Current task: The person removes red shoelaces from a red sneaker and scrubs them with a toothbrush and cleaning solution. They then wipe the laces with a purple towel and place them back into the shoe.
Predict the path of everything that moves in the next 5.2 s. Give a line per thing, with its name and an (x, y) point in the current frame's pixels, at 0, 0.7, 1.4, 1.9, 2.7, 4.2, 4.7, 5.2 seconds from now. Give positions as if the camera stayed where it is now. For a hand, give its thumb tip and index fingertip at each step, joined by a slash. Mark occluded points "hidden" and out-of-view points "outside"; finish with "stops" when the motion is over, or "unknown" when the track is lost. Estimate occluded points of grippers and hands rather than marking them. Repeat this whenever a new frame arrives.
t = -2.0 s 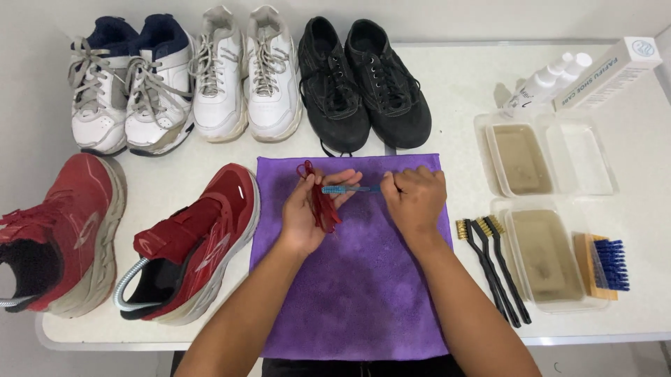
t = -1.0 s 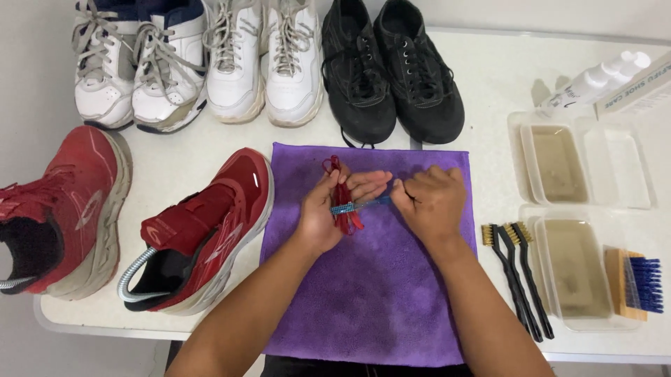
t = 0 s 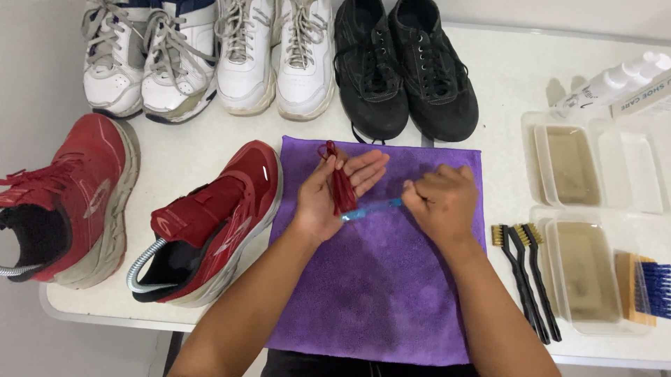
red shoelace: (341, 185) (339, 188) (340, 189) (349, 198) (338, 193) (341, 191) (349, 196) (333, 147)
blue toothbrush: (388, 204) (389, 200) (390, 196) (393, 189) (388, 190) (383, 207) (399, 188) (414, 179)
left hand: (334, 154)/(339, 168) (332, 157)/(339, 170) (331, 156)/(339, 170) (339, 161)/(349, 173) (328, 156)/(340, 170) (335, 158)/(340, 172) (344, 161)/(350, 173) (338, 149)/(348, 155)
right hand: (408, 178)/(420, 205) (408, 178)/(418, 204) (413, 175)/(421, 204) (421, 171)/(423, 198) (415, 172)/(419, 203) (407, 183)/(417, 209) (427, 172)/(429, 198) (437, 164)/(438, 195)

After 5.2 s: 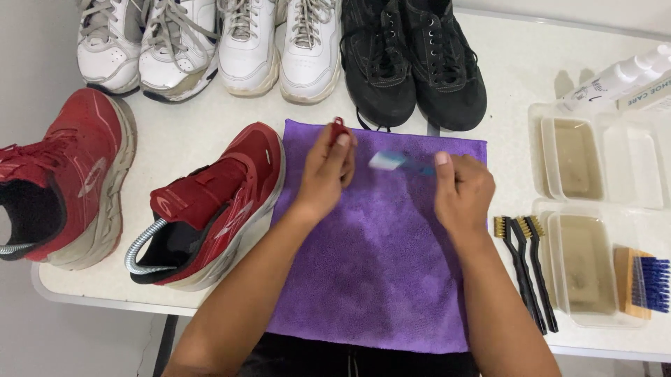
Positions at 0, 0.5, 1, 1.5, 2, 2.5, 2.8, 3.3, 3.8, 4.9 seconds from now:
red shoelace: (339, 133) (375, 154) (410, 175) (383, 168) (385, 166) (378, 164) (380, 165) (380, 152) (386, 137) (386, 156)
blue toothbrush: (419, 169) (408, 191) (462, 174) (404, 161) (403, 187) (433, 177) (435, 173) (467, 153) (412, 172) (581, 181)
left hand: (344, 135)/(354, 142) (396, 194)/(391, 186) (389, 182)/(387, 186) (366, 175)/(360, 171) (361, 175)/(357, 171) (359, 176)/(355, 173) (360, 177)/(356, 171) (364, 164)/(359, 164) (355, 156)/(360, 166) (371, 170)/(364, 175)
right hand: (444, 154)/(443, 185) (397, 178)/(403, 193) (443, 155)/(441, 182) (421, 164)/(417, 163) (421, 199)/(424, 200) (447, 185)/(454, 187) (449, 182)/(458, 184) (480, 168)/(488, 172) (429, 181)/(425, 175) (583, 212)/(587, 185)

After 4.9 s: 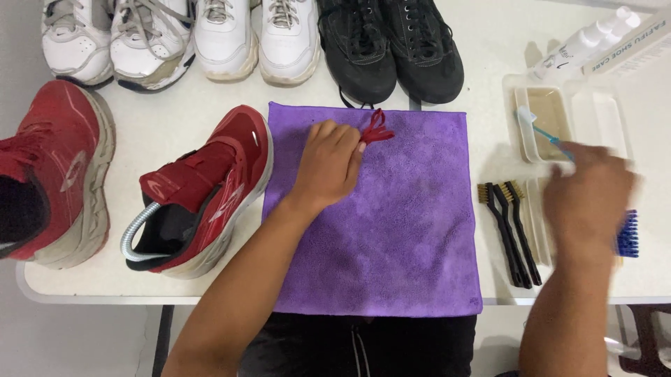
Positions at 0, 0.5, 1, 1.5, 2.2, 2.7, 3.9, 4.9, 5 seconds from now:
red shoelace: (374, 130) (294, 89) (342, 99) (351, 112) (363, 110) (371, 112) (381, 170) (385, 137) (383, 133)
purple towel: (370, 209) (372, 211) (372, 224) (348, 228) (348, 225) (345, 215) (353, 215) (347, 213) (347, 215)
unlaced red sneaker: (203, 195) (187, 197) stops
left hand: (361, 144)/(354, 150) (284, 100)/(279, 112) (323, 120)/(326, 130) (337, 141)/(342, 147) (360, 140)/(360, 146) (373, 165)/(370, 164) (376, 191)/(379, 202) (373, 173)/(379, 170) (373, 171)/(377, 169)
right hand: (559, 171)/(561, 146) (441, 149)/(469, 145) (456, 157)/(456, 149) (340, 246)/(347, 208) (380, 162)/(370, 149) (382, 142)/(386, 143) (380, 136)/(387, 130) (393, 138)/(408, 132) (396, 137)/(405, 129)

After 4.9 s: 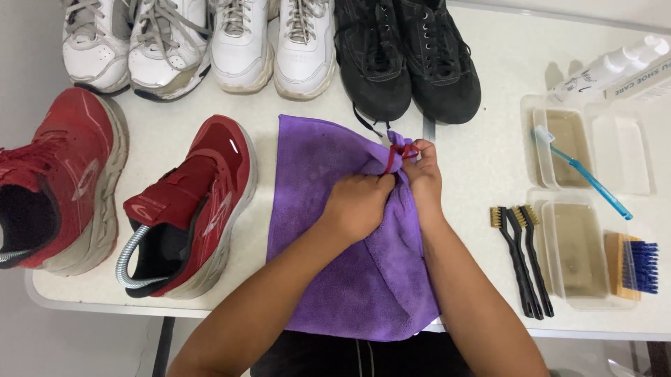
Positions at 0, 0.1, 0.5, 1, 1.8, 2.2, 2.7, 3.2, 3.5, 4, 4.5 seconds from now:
red shoelace: (396, 156) (394, 153) (355, 116) (377, 142) (399, 145) (393, 177) (338, 124) (374, 138) (379, 134) (374, 128) (359, 132)
left hand: (382, 192)/(388, 189) (382, 190)/(386, 188) (358, 154)/(357, 156) (372, 177)/(375, 171) (383, 200)/(390, 198) (379, 200)/(393, 201) (338, 143)/(349, 153) (375, 169)/(381, 166) (379, 163)/(375, 170) (377, 160)/(373, 168) (374, 173)/(373, 172)
right hand: (403, 155)/(420, 150) (406, 154)/(416, 147) (384, 158)/(383, 128) (386, 162)/(405, 130) (400, 156)/(417, 140) (399, 153)/(413, 135) (407, 151)/(406, 130) (390, 159)/(400, 123) (407, 156)/(404, 122) (384, 157)/(370, 148) (376, 164)/(361, 151)

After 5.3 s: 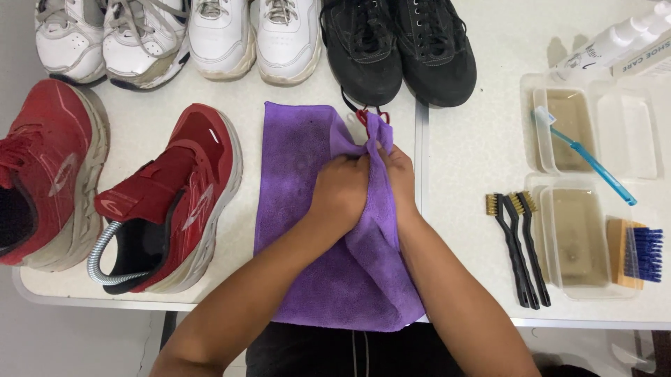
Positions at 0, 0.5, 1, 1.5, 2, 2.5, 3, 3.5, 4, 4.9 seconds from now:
red shoelace: (366, 118) (370, 136) (375, 156) (356, 110) (361, 122) (368, 110) (363, 137) (359, 165) (289, 112) (333, 168)
left hand: (364, 172)/(365, 171) (371, 202)/(373, 201) (354, 170)/(368, 183) (357, 140)/(353, 146) (359, 153)/(364, 149) (355, 154)/(358, 153) (374, 181)/(371, 187) (338, 164)/(339, 188) (282, 125)/(290, 148) (328, 150)/(330, 168)
right hand: (378, 144)/(366, 151) (392, 137)/(376, 139) (409, 131)/(385, 131) (404, 125)/(364, 124) (400, 141)/(372, 139) (374, 156)/(366, 158) (397, 148)/(389, 153) (425, 121)/(397, 102) (371, 149)/(364, 140) (378, 152)/(386, 149)

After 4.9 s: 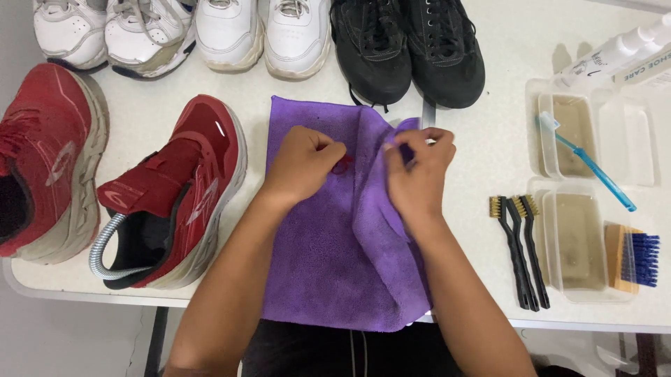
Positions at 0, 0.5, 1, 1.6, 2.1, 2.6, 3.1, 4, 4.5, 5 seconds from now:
red shoelace: (342, 164) (351, 181) (360, 172) (369, 163) (383, 155) (395, 139) (416, 113) (372, 126) (354, 127) (363, 119)
left hand: (338, 146)/(339, 165) (359, 162)/(342, 189) (358, 158)/(353, 175) (352, 150)/(359, 133) (385, 168)/(378, 164) (388, 168)/(378, 150) (371, 168)/(370, 172) (361, 147)/(355, 166) (367, 163)/(366, 164) (362, 151)/(348, 150)
right hand: (387, 150)/(395, 147) (401, 178)/(393, 178) (346, 181)/(346, 168) (395, 153)/(383, 147) (394, 144)/(382, 143) (413, 141)/(397, 143) (409, 142)/(391, 144) (413, 146)/(399, 149) (384, 150)/(367, 143) (385, 139)/(369, 137)

